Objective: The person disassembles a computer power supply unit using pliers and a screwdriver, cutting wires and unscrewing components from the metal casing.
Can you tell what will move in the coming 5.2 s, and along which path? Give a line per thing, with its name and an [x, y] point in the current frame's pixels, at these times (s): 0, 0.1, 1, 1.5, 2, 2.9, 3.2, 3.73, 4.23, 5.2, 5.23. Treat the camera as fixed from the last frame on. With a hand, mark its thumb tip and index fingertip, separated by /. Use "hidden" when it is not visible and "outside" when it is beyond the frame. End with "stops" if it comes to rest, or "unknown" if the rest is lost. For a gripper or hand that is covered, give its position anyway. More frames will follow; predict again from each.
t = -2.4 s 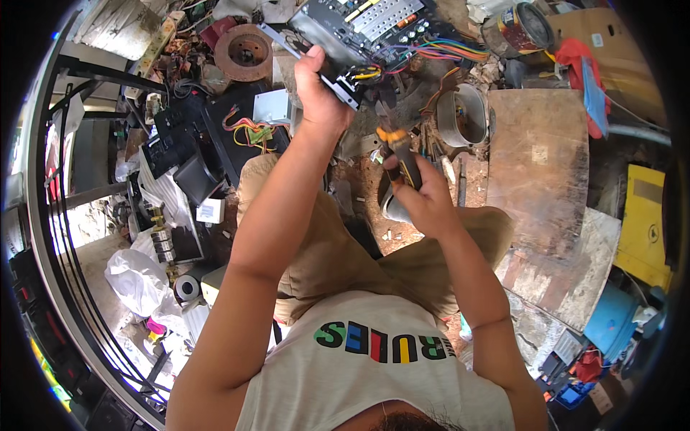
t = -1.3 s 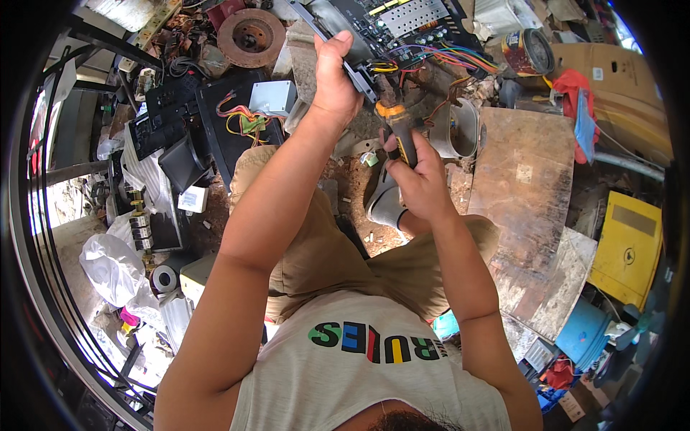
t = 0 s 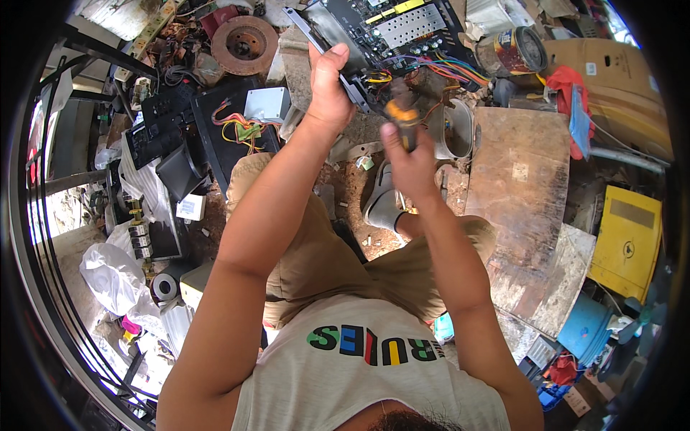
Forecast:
open computer power supply with colored wires: [386, 32] [382, 32] [392, 40] [394, 40] [398, 40] [410, 50] [409, 49] [410, 50] [413, 53] [376, 37] [377, 38]
yellow and black cutting pliers: [403, 112] [435, 104] [395, 121] [450, 137] [417, 164] [400, 126] [400, 124] [401, 123] [399, 122] [382, 123] [381, 123]
left hand: [329, 45]/[351, 30] [325, 44]/[348, 27] [354, 54]/[343, 21] [344, 48]/[350, 31] [351, 53]/[342, 21] [381, 73]/[339, 12] [376, 72]/[335, 12] [379, 75]/[336, 12] [370, 71]/[351, 16] [313, 34]/[340, 22] [314, 34]/[341, 21]
right hand: [381, 125]/[383, 129] [410, 115]/[410, 120] [408, 167]/[397, 136] [418, 184]/[435, 151] [427, 194]/[408, 170] [416, 170]/[408, 158] [415, 171]/[407, 159] [419, 168]/[409, 148] [392, 141]/[401, 141] [392, 172]/[379, 153] [391, 170]/[378, 150]

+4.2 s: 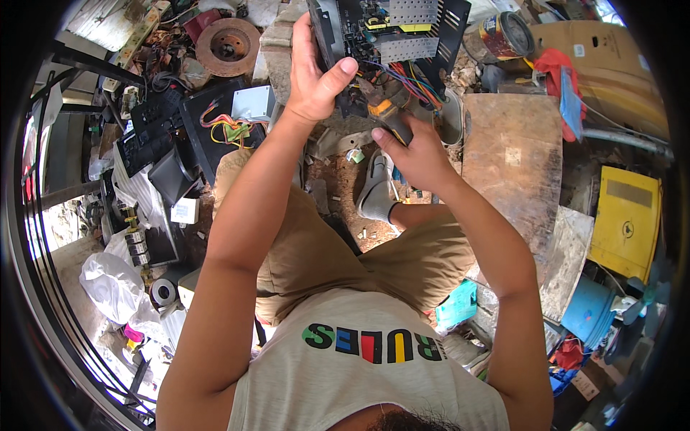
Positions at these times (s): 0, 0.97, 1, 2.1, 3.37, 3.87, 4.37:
open computer power supply with colored wires: [389, 39] [354, 28] [355, 28] [351, 25] [366, 30] [357, 26] [354, 28]
yellow and black cutting pliers: [383, 110] [366, 113] [364, 112] [351, 98] [355, 113] [411, 127] [398, 82]
left hand: [347, 60]/[327, 9] [290, 29]/[317, 15] [291, 29]/[318, 15] [293, 26]/[327, 12] [302, 35]/[325, 24] [299, 27]/[332, 13] [289, 22]/[333, 16]
right hand: [376, 129]/[385, 128] [379, 161]/[364, 142] [378, 158]/[364, 140] [361, 147]/[353, 126] [372, 172]/[336, 125] [390, 145]/[397, 111] [375, 101]/[376, 73]

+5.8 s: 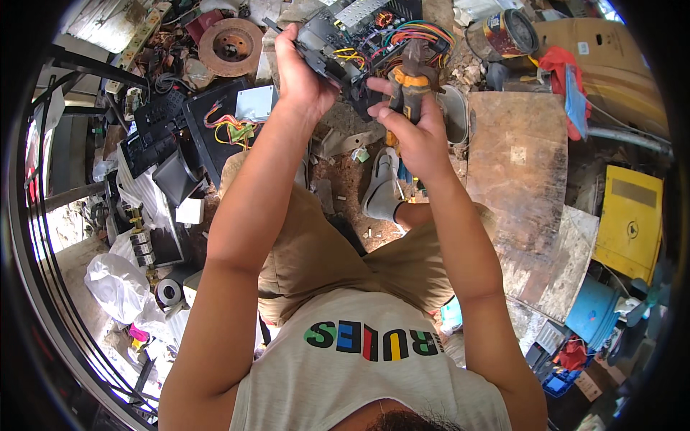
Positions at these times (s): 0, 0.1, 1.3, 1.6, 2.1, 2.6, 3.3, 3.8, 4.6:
open computer power supply with colored wires: [350, 27] [350, 28] [365, 26] [361, 27] [354, 30] [355, 30] [362, 39] [356, 33] [348, 26]
yellow and black cutting pliers: [410, 83] [411, 83] [394, 68] [396, 66] [384, 67] [403, 80] [419, 78] [404, 92] [389, 124]
left hand: [290, 25]/[336, 19] [291, 24]/[335, 20] [305, 38]/[326, 24] [303, 28]/[337, 17] [300, 25]/[345, 26] [288, 23]/[336, 19] [302, 19]/[349, 27] [298, 19]/[343, 22] [289, 23]/[332, 18]
right hand: [386, 108]/[388, 81] [384, 107]/[388, 82] [378, 99]/[369, 87] [380, 93]/[366, 74] [365, 92]/[363, 78] [381, 91]/[380, 82] [393, 87]/[392, 83] [378, 119]/[376, 92] [390, 174]/[380, 156]

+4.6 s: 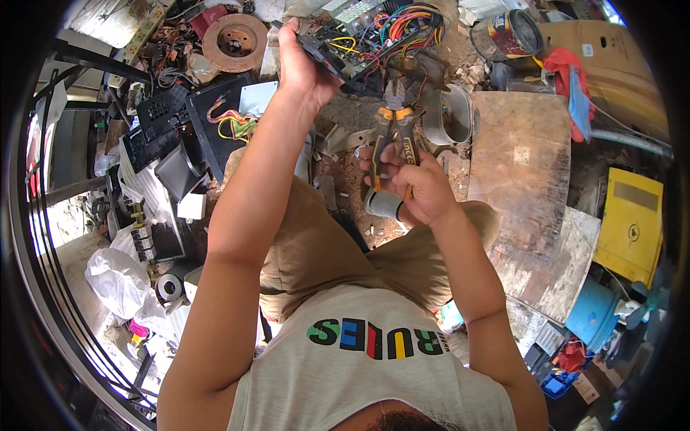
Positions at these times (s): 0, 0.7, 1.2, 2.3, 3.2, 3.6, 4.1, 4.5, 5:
open computer power supply with colored wires: [356, 22] [360, 20] [357, 18] [358, 12] [355, 13] [357, 15] [367, 18] [369, 18] [364, 20]
yellow and black cutting pliers: [396, 120] [366, 94] [362, 92] [364, 100] [388, 113] [352, 130] [376, 112] [406, 103] [431, 137]
left hand: [296, 16]/[339, 13] [296, 17]/[338, 12] [293, 19]/[336, 12] [289, 23]/[320, 9] [280, 20]/[317, 12] [278, 24]/[308, 25] [296, 21]/[327, 21] [301, 15]/[329, 23] [301, 21]/[334, 12]
right hand: [395, 170]/[386, 151] [380, 142]/[369, 132] [374, 140]/[363, 131] [351, 123]/[353, 129] [386, 118]/[381, 79] [347, 142]/[350, 82] [376, 124]/[370, 79] [397, 112]/[398, 75] [416, 153]/[419, 132]

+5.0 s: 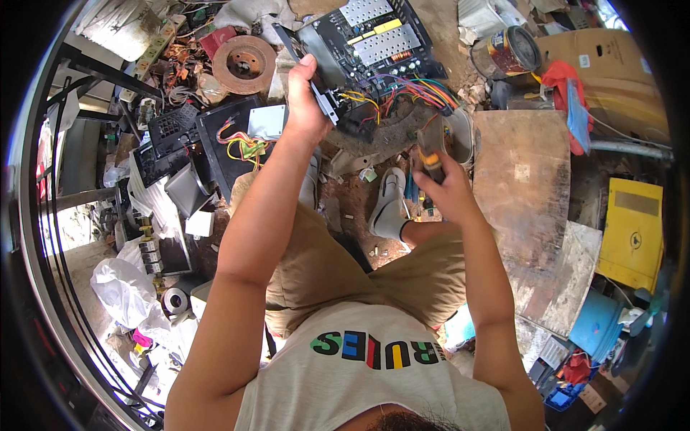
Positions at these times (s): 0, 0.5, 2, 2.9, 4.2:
open computer power supply with colored wires: [367, 52] [367, 72] [307, 73] [318, 108] [366, 148]
yellow and black cutting pliers: [431, 162] [558, 347] [427, 202] stops
orange-handled screwdriver: hidden hidden [405, 222] [403, 226] [511, 156]
left hand: [309, 53]/[339, 43] [304, 65]/[322, 55] [280, 74]/[306, 80] [289, 68]/[281, 65] [333, 149]/[339, 142]
right hand: [417, 177]/[420, 157] [565, 385]/[556, 390] [405, 223]/[411, 218] [405, 225]/[411, 221] [523, 172]/[521, 147]

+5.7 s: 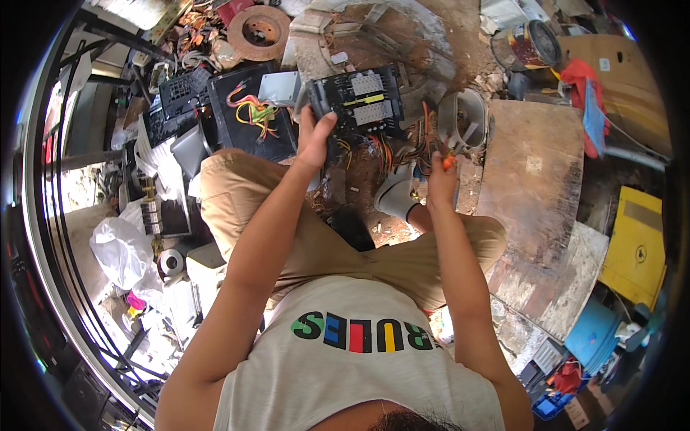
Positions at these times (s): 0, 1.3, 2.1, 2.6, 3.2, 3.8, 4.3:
open computer power supply with colored wires: [356, 105] [364, 106] [365, 106] [365, 105] [369, 110] [363, 101] [363, 101]
orange-handled screwdriver: [451, 159] [353, 70] [351, 68] [341, 66] [340, 64] stops
left hand: [326, 114]/[323, 103] [338, 106]/[335, 109] [339, 105]/[336, 109] [338, 105]/[335, 108] [341, 103]/[334, 105] [333, 93]/[319, 101] [336, 88]/[305, 81]
right hand: [439, 149]/[436, 155] [356, 76]/[355, 68] [351, 71]/[352, 68] [346, 68]/[354, 66] [332, 87]/[320, 73] [342, 63]/[345, 58] [341, 61]/[338, 54]

